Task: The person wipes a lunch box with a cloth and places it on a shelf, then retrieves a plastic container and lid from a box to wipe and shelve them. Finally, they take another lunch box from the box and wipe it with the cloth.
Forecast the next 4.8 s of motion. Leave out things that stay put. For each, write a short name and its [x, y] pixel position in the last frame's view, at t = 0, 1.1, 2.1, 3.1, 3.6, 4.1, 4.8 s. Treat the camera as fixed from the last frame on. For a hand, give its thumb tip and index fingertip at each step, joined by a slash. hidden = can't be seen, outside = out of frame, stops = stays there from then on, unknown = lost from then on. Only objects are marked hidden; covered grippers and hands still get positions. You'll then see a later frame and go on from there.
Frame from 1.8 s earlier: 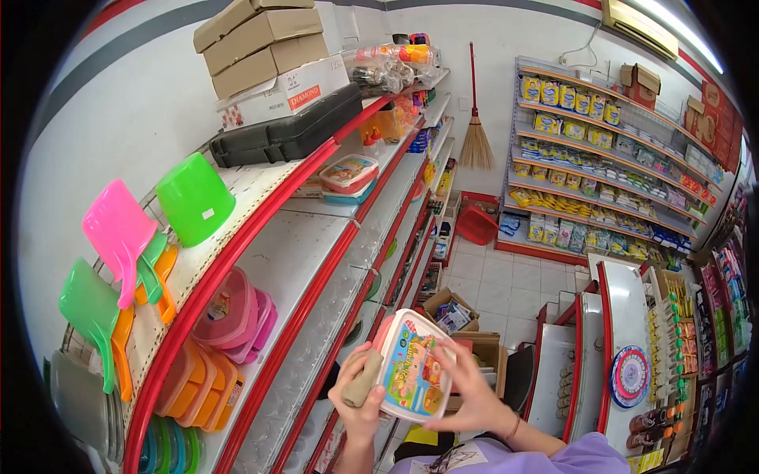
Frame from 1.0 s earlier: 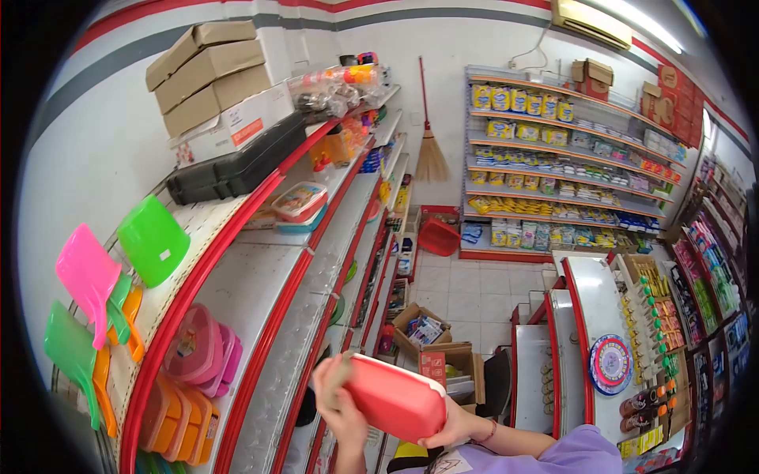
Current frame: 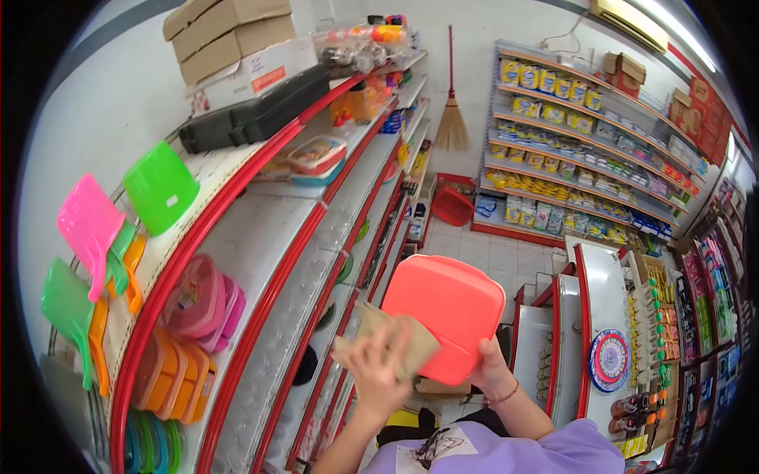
red lunch box with cartoon lid: [442, 314] [383, 380] [246, 407] [259, 258] [251, 249] [249, 255] [241, 252]
beige cloth: [389, 341] [329, 343] [238, 448] outside [261, 462] [279, 458] [279, 454]
left hand: [416, 366]/[415, 330] [337, 354]/[329, 329] [234, 438]/[223, 401] outside/[231, 473] [245, 457]/[238, 449] [264, 453]/[258, 444] [266, 448]/[255, 438]
right hand: [480, 340]/[453, 311] [398, 409]/[385, 363] [283, 440]/[243, 415] [284, 240]/[279, 244] [259, 231]/[266, 234] [249, 247]/[259, 231] [213, 327]/[196, 316]

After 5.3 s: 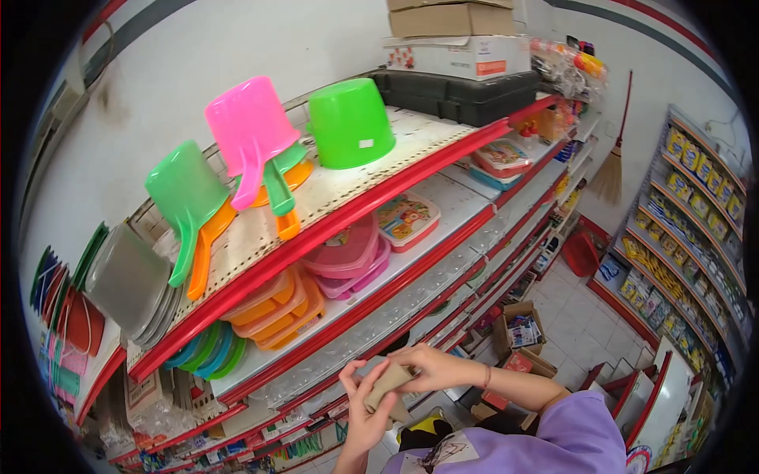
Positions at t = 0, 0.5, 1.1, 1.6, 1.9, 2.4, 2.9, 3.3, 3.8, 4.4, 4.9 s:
red lunch box with cartoon lid: [503, 158] [503, 158] [503, 158] [503, 158] [503, 158] [502, 160] [503, 160] [518, 161] [428, 365] [387, 368] [367, 367]
beige cloth: [388, 389] [472, 362] [442, 351] [450, 342] [430, 370] [374, 407] [375, 402] [373, 400] [355, 372] [344, 369] [337, 379]
left hand: [394, 392]/[383, 364] [451, 384]/[442, 343] [429, 353]/[440, 343] [448, 372]/[420, 340] [428, 375]/[427, 363] [347, 401]/[356, 397] [355, 397]/[361, 395] [362, 402]/[362, 396] [375, 379]/[336, 359] [377, 377]/[338, 358] [367, 385]/[321, 362]
right hand: [399, 391]/[380, 366] [466, 366]/[448, 333] [461, 345]/[466, 312] [448, 367]/[448, 347] [473, 354]/[451, 337] [512, 157]/[526, 170] [516, 157]/[525, 169] [540, 166]/[529, 167] [462, 365]/[448, 336] [436, 367]/[418, 337] [403, 383]/[397, 346]

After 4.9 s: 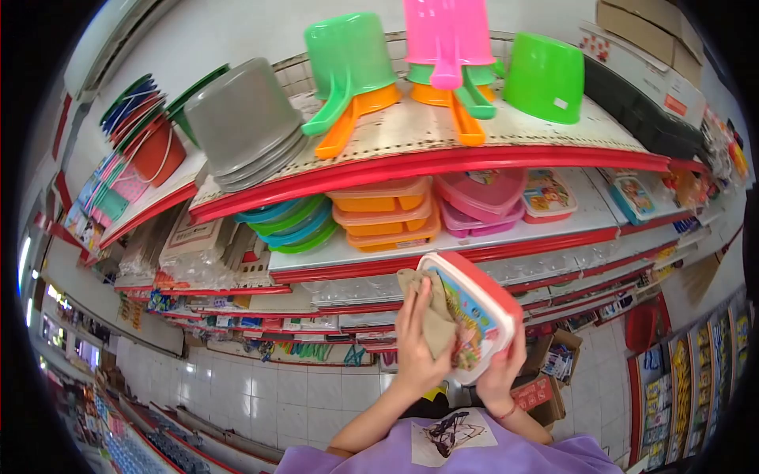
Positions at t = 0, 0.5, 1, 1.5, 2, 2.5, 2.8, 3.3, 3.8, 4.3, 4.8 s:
red lunch box with cartoon lid: [470, 315] [382, 317] [285, 317] [226, 343] [234, 393] [182, 379] [181, 366] [193, 347] [199, 345] [214, 329] [214, 339]
beige cloth: [432, 313] [370, 325] [321, 351] [204, 365] [204, 353] [218, 379] [197, 360] [208, 347] [220, 343] [252, 371] [201, 396]
left hand: [455, 333]/[427, 287] [398, 346]/[375, 313] [340, 384]/[335, 369] [222, 373]/[202, 347] [188, 364]/[213, 327] [199, 372]/[217, 357] [209, 365]/[185, 343] [223, 351]/[198, 331] [237, 355]/[220, 346] [262, 386]/[248, 375] [212, 392]/[190, 370]
right hand: [498, 349]/[502, 309] [459, 349]/[458, 305] [380, 314]/[348, 310] [295, 338]/[285, 329] [283, 370]/[275, 374] [249, 369]/[249, 334] [232, 366]/[237, 335] [234, 356]/[240, 326] [242, 339]/[245, 313] [272, 308]/[257, 306] [262, 325]/[258, 316]

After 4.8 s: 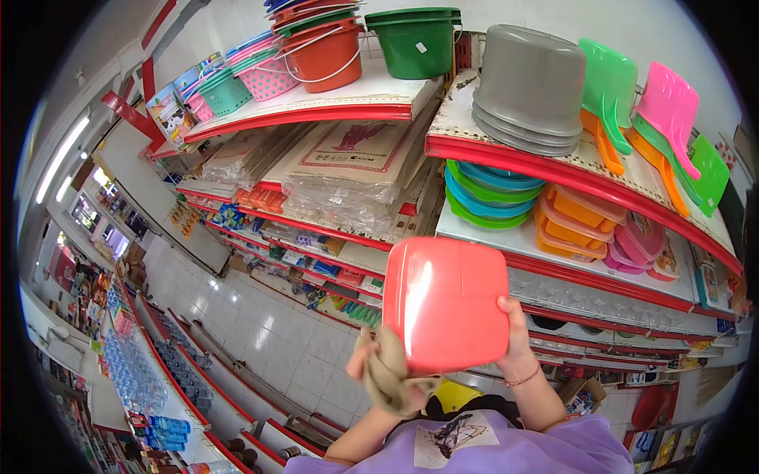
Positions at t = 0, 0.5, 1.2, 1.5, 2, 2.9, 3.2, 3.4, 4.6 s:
red lunch box with cartoon lid: [447, 303] [463, 365] [505, 314] [555, 333] [677, 300] [676, 257] stops
beige cloth: [393, 374] [444, 333] [439, 322] [491, 311] [529, 321] [541, 327] [555, 326] [581, 324] [620, 350]
left hand: [418, 370]/[380, 336] [446, 349]/[441, 321] [467, 329]/[458, 302] [513, 337]/[509, 300] [538, 324]/[526, 296] [545, 318]/[541, 307] [556, 318]/[553, 309] [584, 331]/[579, 327] [602, 365]/[605, 336]
right hand: [500, 298]/[472, 284] [461, 377]/[461, 321] [511, 379]/[509, 351] [580, 349]/[585, 306] [682, 321]/[678, 308] [686, 251]/[682, 257] [695, 254]/[697, 255] [657, 293]/[659, 284] [633, 347]/[628, 330]

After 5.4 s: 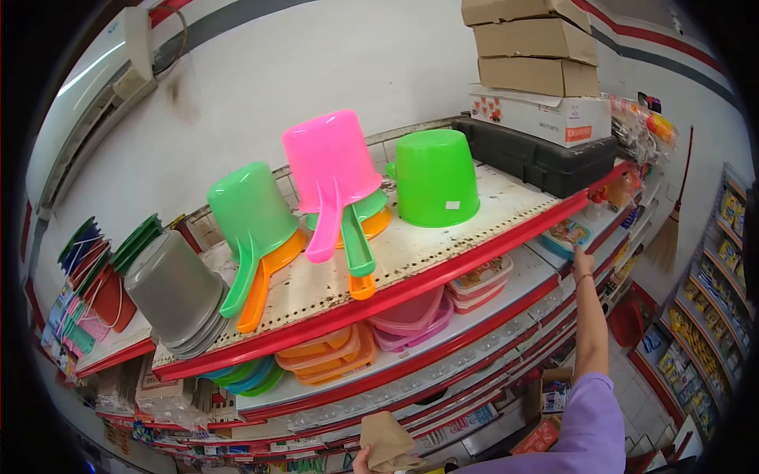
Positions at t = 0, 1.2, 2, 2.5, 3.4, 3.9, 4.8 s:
blue lunch box with cartoon lid: [565, 237] [480, 411] [421, 410] [425, 396] [416, 411] [409, 402] [404, 393]
beige cloth: [387, 441] [440, 383] [393, 410] [388, 401] [380, 396] [375, 404] [410, 442]
left hand: [368, 447]/[379, 436] [472, 407]/[462, 374] [426, 423]/[409, 392] [408, 414]/[392, 382] [402, 406]/[377, 377] [404, 416]/[387, 384] [437, 452]/[436, 455]
right hand: [576, 243]/[577, 255] [520, 402]/[510, 380] [482, 407]/[467, 380] [493, 383]/[478, 368] [464, 397]/[452, 383] [467, 391]/[458, 373] [448, 372]/[426, 373]

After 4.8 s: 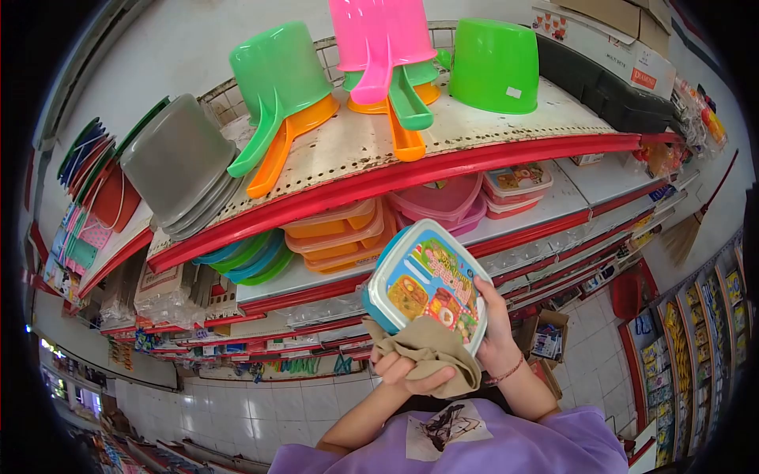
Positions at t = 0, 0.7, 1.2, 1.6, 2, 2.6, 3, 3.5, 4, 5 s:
blue lunch box with cartoon lid: [429, 290] [448, 352] [439, 337] [435, 332] [446, 301] [453, 289] [436, 295] [438, 357] [485, 308] [498, 304]
beige cloth: [429, 352] [393, 309] [393, 297] [392, 302] [435, 328] [418, 333] [450, 369] [393, 287] [418, 309] [417, 322]
left hand: [455, 368]/[458, 371] [419, 361]/[408, 292] [411, 315]/[401, 284] [410, 317]/[394, 292] [448, 338]/[431, 304] [444, 345]/[442, 311] [487, 378]/[497, 366] [372, 304]/[393, 295] [426, 337]/[422, 299] [396, 326]/[411, 302]
right hand: [480, 274]/[454, 272] [456, 320]/[423, 330] [464, 339]/[446, 308] [481, 324]/[450, 307] [497, 307]/[472, 298] [517, 294]/[482, 287] [502, 289]/[461, 287] [511, 315]/[473, 311] [548, 302]/[517, 295] [530, 322]/[519, 304]

